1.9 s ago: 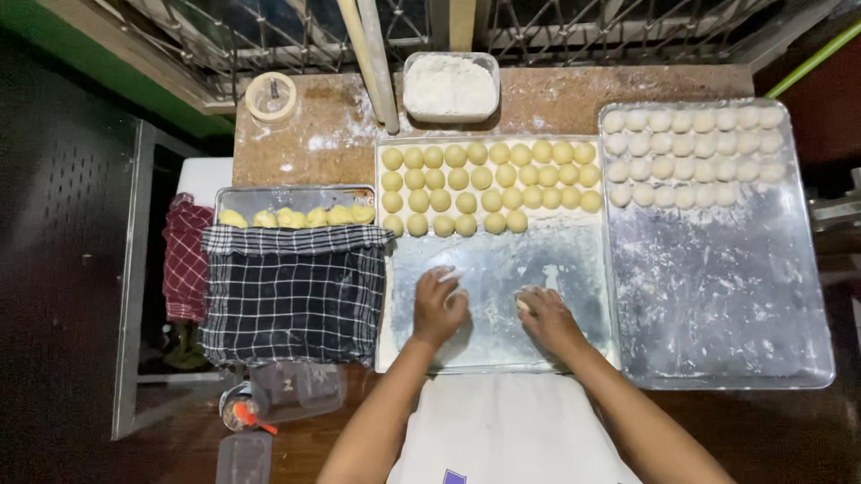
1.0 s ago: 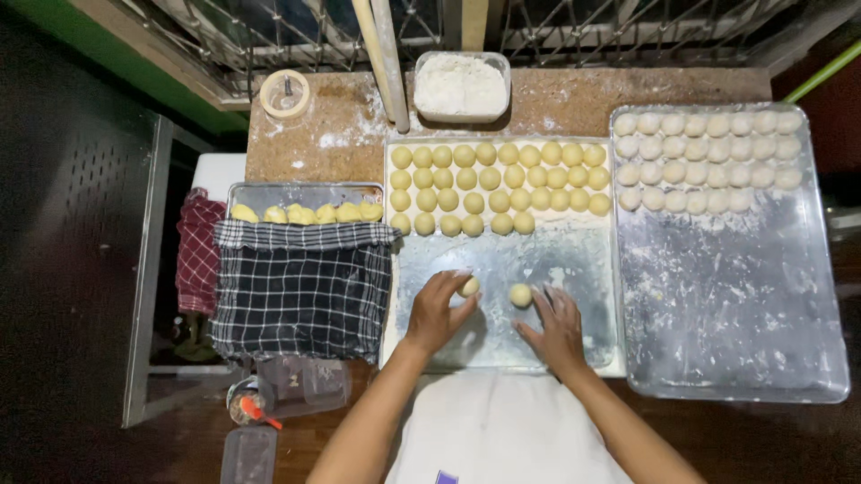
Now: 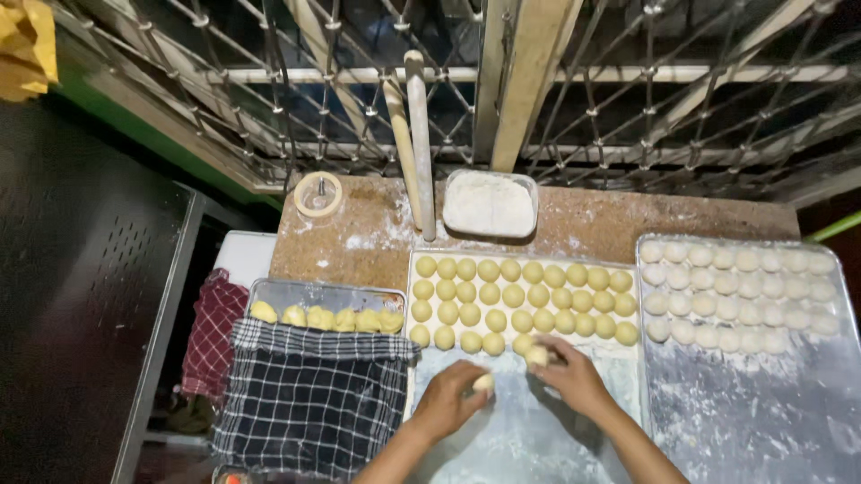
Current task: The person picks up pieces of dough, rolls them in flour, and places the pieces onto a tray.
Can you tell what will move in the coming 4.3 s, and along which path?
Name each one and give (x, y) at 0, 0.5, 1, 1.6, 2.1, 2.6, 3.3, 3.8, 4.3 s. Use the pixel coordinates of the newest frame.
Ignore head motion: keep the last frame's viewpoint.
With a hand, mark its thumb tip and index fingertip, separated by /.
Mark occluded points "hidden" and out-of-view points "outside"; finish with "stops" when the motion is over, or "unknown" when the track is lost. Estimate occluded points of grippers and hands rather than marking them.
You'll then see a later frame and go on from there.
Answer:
dough ball: (483, 383) hidden hidden hidden (496, 198) (644, 391) outside (809, 349) (809, 349)
dough ball: (537, 356) (500, 215) (501, 199) (502, 203) (525, 203) (824, 364) (810, 344) (804, 334) hidden
left hand: (490, 400)/(490, 380) (489, 221)/(482, 215) (485, 210)/(477, 200) (478, 221)/(480, 212) (502, 215)/(499, 202) (637, 397)/(638, 389) outside (773, 413)/(770, 394) (484, 361)/(480, 346)
right hand: (534, 375)/(536, 349) (499, 219)/(499, 212) (497, 215)/(499, 207) (500, 224)/(503, 207) (514, 221)/(515, 205) (777, 374)/(795, 358) (834, 407)/(850, 397) (752, 356)/(769, 338) unknown

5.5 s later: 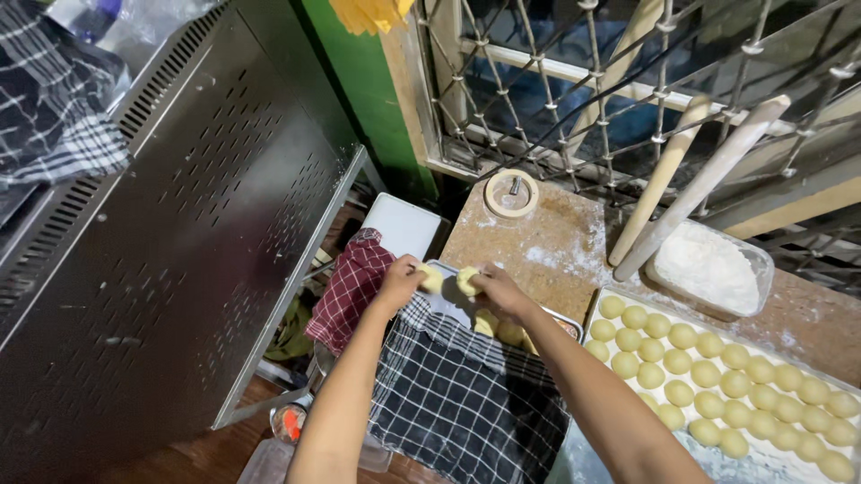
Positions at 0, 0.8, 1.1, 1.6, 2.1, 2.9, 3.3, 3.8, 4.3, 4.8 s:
yellow dough piece: (429, 278) (626, 472) outside outside outside outside (643, 468) outside outside outside
yellow dough piece: (468, 281) (642, 453) outside outside outside outside outside outside outside outside
left hand: (430, 283)/(428, 272) outside/(632, 477) outside outside outside outside outside outside outside outside

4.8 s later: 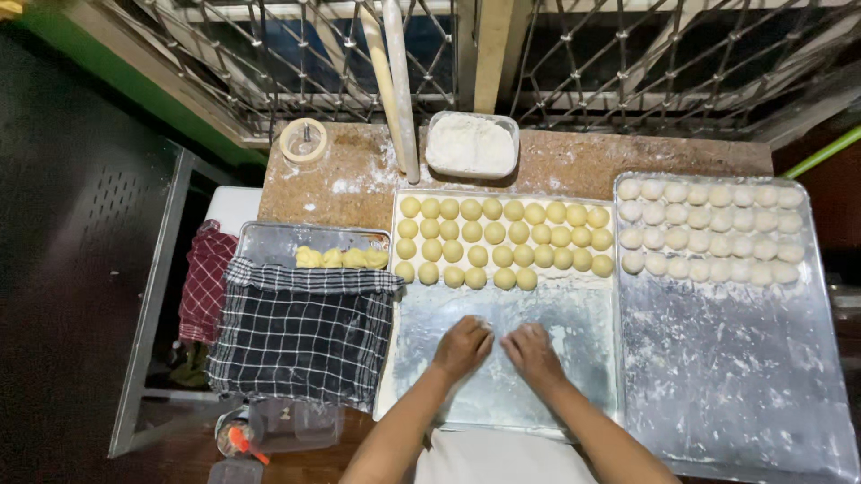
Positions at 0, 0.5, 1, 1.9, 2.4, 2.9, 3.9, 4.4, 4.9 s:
yellow dough piece: (480, 329) (447, 318) (456, 343) (462, 320) (472, 331) (492, 347) (444, 353) (485, 351) (449, 342)
yellow dough piece: (515, 339) (550, 329) (546, 348) (549, 349) (542, 345) (515, 352) (552, 363) (516, 359) (540, 363)
left hand: (488, 342)/(484, 341) (468, 336)/(462, 338) (473, 360)/(471, 357) (494, 362)/(487, 335) (494, 355)/(486, 332) (503, 351)/(494, 356) (466, 362)/(463, 360) (497, 359)/(494, 358) (472, 345)/(467, 348)
right hand: (509, 348)/(515, 348) (536, 349)/(538, 343) (533, 367)/(534, 358) (557, 317)/(565, 297) (524, 359)/(535, 340) (513, 358)/(516, 353) (537, 374)/(539, 365) (512, 372)/(514, 364) (527, 376)/(534, 349)

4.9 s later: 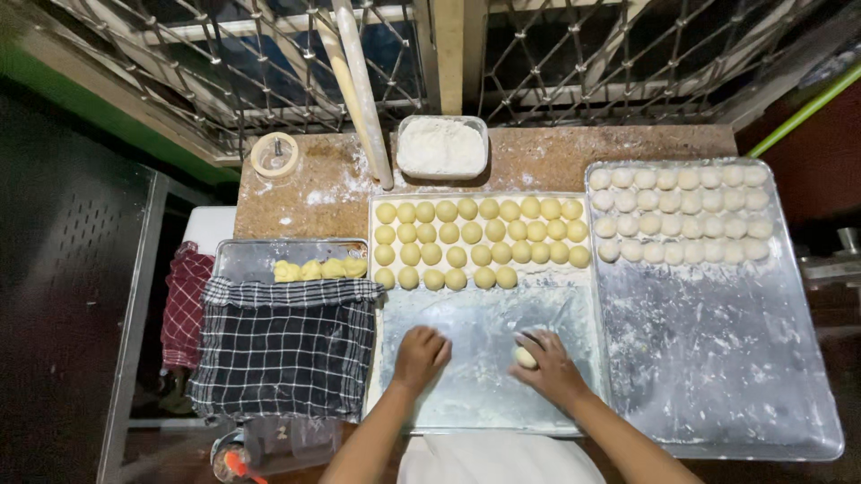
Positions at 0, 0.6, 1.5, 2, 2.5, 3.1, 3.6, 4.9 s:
yellow dough piece: (432, 343) (451, 345) hidden hidden (437, 144) (473, 189) (506, 232) (615, 270)
yellow dough piece: (526, 356) (527, 356) (450, 154) (454, 140) (455, 145) (455, 149) (542, 235) (636, 272)
left hand: (455, 344)/(450, 348) (455, 378)/(465, 354) (432, 164)/(430, 160) (429, 150)/(430, 147) (433, 151)/(434, 144) (441, 152)/(440, 147) (519, 219)/(518, 214) (467, 290)/(461, 278)
right hand: (513, 370)/(519, 343) (537, 375)/(519, 357) (446, 168)/(448, 151) (448, 153)/(449, 145) (451, 158)/(451, 148) (455, 156)/(453, 146) (536, 237)/(538, 224) (587, 294)/(596, 280)

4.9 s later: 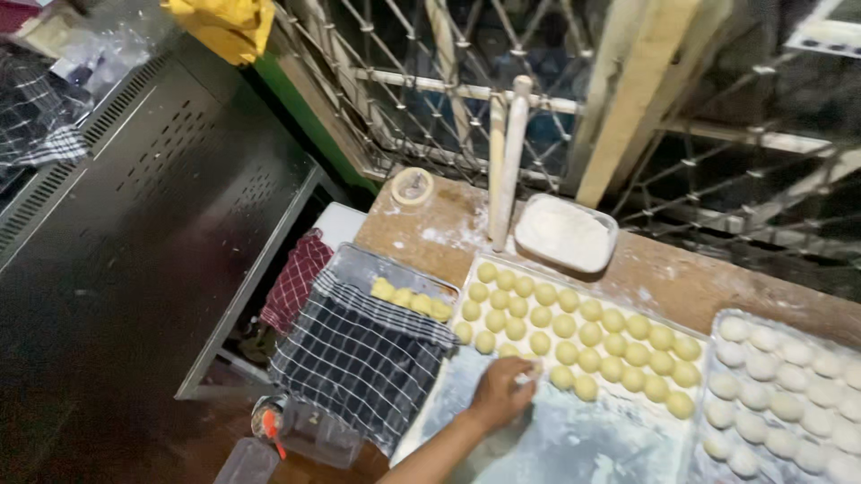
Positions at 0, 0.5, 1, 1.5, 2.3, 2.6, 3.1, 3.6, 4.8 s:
yellow dough piece: (383, 289) (387, 293) (376, 274) (472, 402) (503, 432) (485, 420) (484, 421) (481, 427) (500, 390)
yellow dough piece: (402, 297) (400, 298) (403, 283) (506, 370) (572, 464) (585, 474) (591, 482) outside (586, 441)
left hand: (537, 388)/(535, 374) (382, 308)/(390, 290) (369, 277)/(376, 271) (458, 408)/(477, 396) (509, 476)/(512, 460) (496, 434)/(493, 423) (494, 441)/(495, 435) (491, 453)/(494, 443) (506, 420)/(503, 417)
right hand: (670, 451)/(686, 441) (409, 318)/(402, 301) (404, 287)/(409, 285) (522, 402)/(502, 370) outside/(555, 473) outside/(583, 475) outside outside (573, 464)/(581, 453)

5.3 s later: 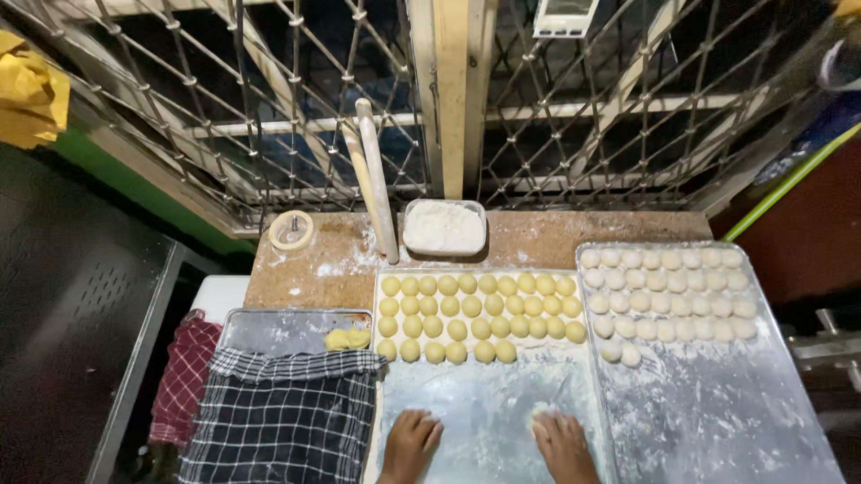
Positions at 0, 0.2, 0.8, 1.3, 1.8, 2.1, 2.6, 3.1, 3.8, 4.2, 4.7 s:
yellow dough piece: (426, 423) (465, 418) (428, 412) (440, 422) (469, 413) (465, 425) (456, 399) (434, 441) (443, 446) (467, 428) (453, 403)
yellow dough piece: (541, 421) (505, 428) (538, 418) (533, 416) (507, 425) (518, 428) (523, 411) (547, 440) (541, 447) (520, 429) (534, 424)
left hand: (448, 427)/(442, 426) (477, 425)/(475, 423) (449, 415)/(444, 420) (457, 437)/(455, 434) (477, 422)/(475, 420) (475, 441)/(473, 439) (472, 420)/(468, 422) (456, 435)/(449, 442) (462, 443)/(456, 444) (483, 450)/(477, 449) (476, 420)/(470, 422)
right hand: (531, 434)/(532, 424) (497, 438)/(502, 438) (529, 429)/(532, 416) (524, 444)/(522, 432) (499, 433)/(505, 431) (512, 442)/(514, 437) (516, 437)/(513, 426) (535, 443)/(532, 433) (526, 446)/(528, 443) (517, 450)/(519, 447) (537, 460)/(531, 430)

